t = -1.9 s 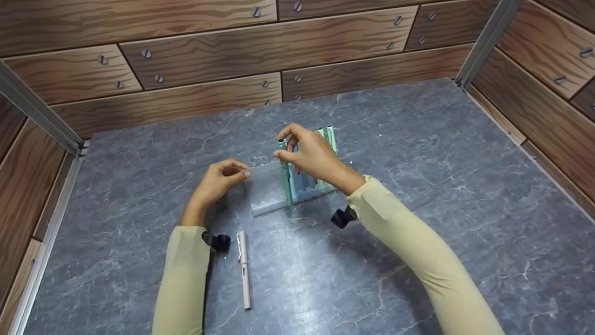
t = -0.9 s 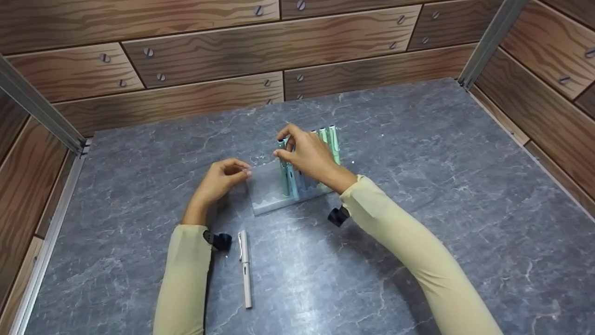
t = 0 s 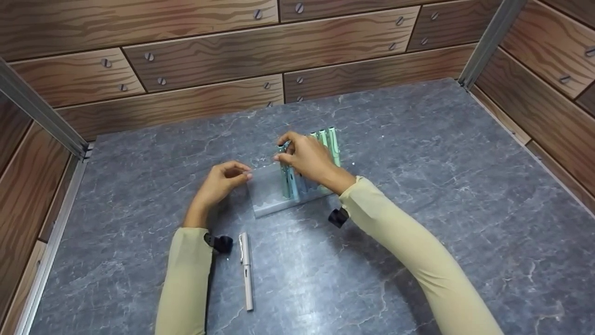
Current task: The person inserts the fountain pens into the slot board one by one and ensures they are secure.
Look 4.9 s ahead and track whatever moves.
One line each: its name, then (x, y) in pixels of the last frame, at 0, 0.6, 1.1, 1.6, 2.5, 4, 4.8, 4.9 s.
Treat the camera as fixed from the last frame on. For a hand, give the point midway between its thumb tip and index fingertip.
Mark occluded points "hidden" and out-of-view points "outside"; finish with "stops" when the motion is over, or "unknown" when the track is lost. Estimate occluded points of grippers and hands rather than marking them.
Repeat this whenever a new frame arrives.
right hand: (285, 157) (288, 159) (285, 159) (285, 158) (284, 158) (267, 190) (256, 224) (254, 228)

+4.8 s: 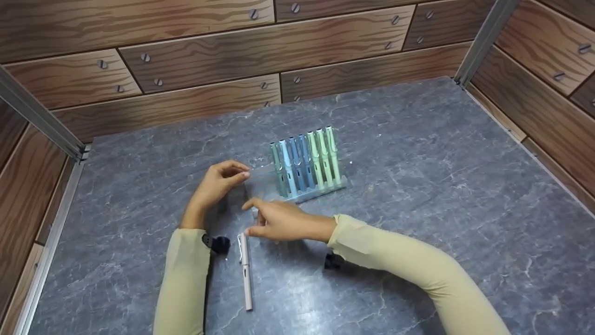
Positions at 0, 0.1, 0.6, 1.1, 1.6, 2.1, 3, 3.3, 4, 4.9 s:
pale beige fountain pen: (245, 271) (245, 271) (245, 271) (245, 271) (246, 271) (246, 272) (253, 272) (255, 272) (226, 283) (226, 283)
right hand: (254, 224) (253, 228) (248, 238) (247, 247) (246, 250) (248, 252) (252, 253) (253, 252) (253, 253) (247, 262)

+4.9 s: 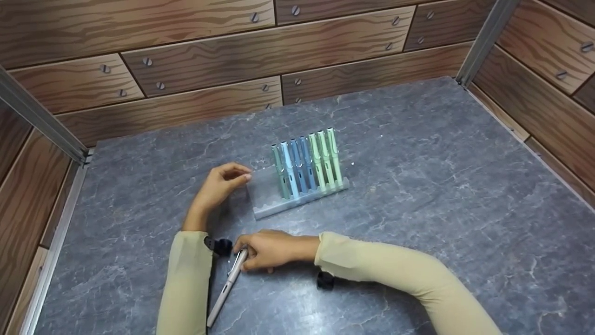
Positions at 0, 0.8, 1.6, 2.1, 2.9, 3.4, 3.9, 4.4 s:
pale beige fountain pen: (229, 286) (236, 291) (243, 287) (248, 287) (253, 291) (259, 286) (266, 278) (275, 256)
right hand: (250, 264) (252, 265) (252, 261) (248, 261) (252, 263) (251, 262) (259, 255) (267, 232)

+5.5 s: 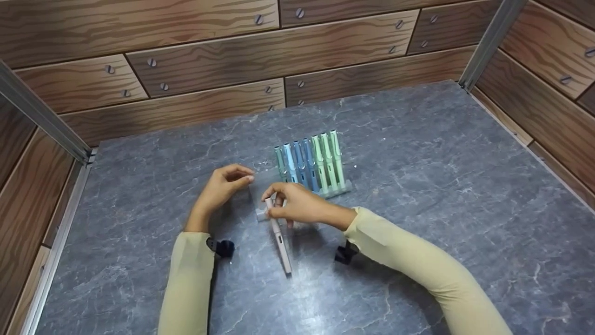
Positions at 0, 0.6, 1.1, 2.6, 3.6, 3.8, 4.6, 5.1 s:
pale beige fountain pen: (279, 236) (279, 223) (279, 206) (279, 175) stops
right hand: (275, 212) (276, 200) (277, 183) (281, 157) (278, 164) (278, 165) (283, 163) (283, 161)

